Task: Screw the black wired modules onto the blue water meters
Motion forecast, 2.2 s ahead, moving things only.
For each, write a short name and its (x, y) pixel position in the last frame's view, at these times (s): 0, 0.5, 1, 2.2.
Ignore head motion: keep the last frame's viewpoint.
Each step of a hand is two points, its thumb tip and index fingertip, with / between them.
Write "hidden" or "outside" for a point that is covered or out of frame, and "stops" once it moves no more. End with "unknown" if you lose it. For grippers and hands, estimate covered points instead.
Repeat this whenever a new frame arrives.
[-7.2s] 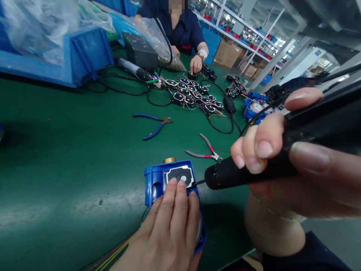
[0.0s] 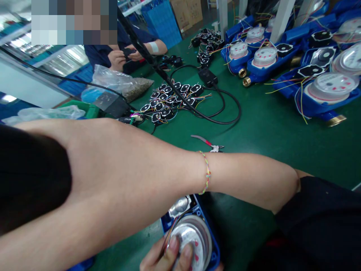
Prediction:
black electric screwdriver: hidden hidden (85, 58) (178, 162)
blue water meter: hidden hidden (187, 232) (191, 242)
black wired module: (179, 206) (179, 206) (179, 206) (192, 186)

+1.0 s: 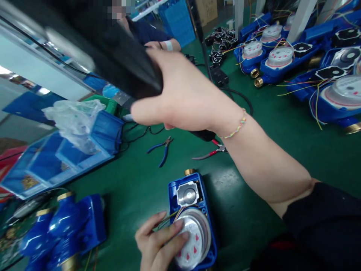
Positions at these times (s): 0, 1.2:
black electric screwdriver: (116, 59) (185, 156)
blue water meter: (190, 220) (192, 230)
black wired module: (187, 194) (196, 180)
left hand: outside/(185, 238) (193, 198)/(190, 189)
right hand: (133, 106)/(135, 93) (191, 179)/(187, 176)

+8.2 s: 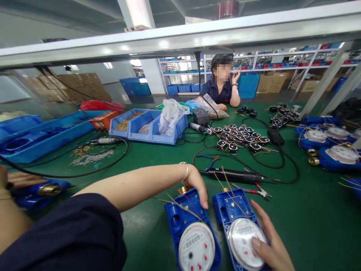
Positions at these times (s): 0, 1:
blue water meter: (192, 232) (208, 224)

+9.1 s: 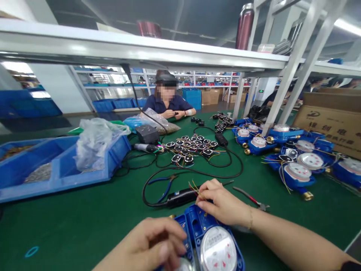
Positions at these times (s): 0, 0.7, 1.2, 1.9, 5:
blue water meter: (179, 252) outside stops
black wired module: hidden hidden (213, 156) (229, 177) (212, 217)
right hand: (199, 206)/(198, 208) (204, 160)/(205, 156) (213, 159)/(212, 154) (227, 187)/(222, 169) (218, 228)/(210, 209)

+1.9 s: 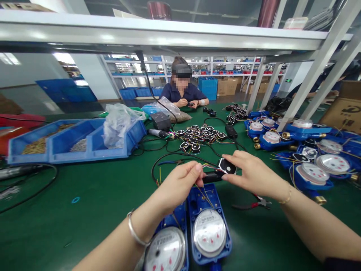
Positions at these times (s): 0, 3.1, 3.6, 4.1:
black wired module: (227, 167) (207, 200) stops
right hand: (224, 177)/(222, 159) (211, 211)/(207, 193) (207, 177)/(207, 173) (200, 156)/(200, 153)

